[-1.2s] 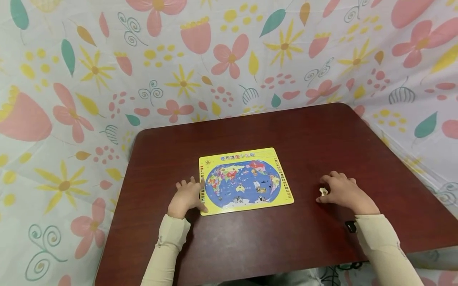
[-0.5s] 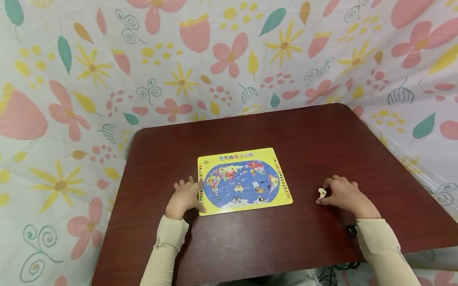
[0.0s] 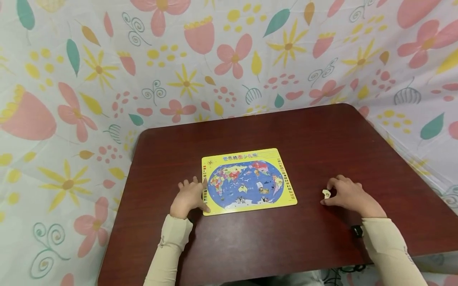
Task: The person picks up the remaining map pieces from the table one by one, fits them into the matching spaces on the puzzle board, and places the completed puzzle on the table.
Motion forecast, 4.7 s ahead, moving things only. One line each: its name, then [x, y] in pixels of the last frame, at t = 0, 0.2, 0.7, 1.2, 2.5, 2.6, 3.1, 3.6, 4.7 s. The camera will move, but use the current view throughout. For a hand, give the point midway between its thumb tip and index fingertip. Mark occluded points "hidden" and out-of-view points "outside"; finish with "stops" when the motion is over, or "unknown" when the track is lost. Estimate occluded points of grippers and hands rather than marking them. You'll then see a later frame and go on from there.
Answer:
small pale yellow map puzzle piece: [326, 194] [321, 189] [320, 188] [320, 188] [322, 190] [322, 190] [320, 189] [312, 181] [290, 179]
right hand: [332, 198] [332, 198] [327, 191] [326, 191] [328, 192] [327, 192] [326, 191] [317, 184] [295, 184]

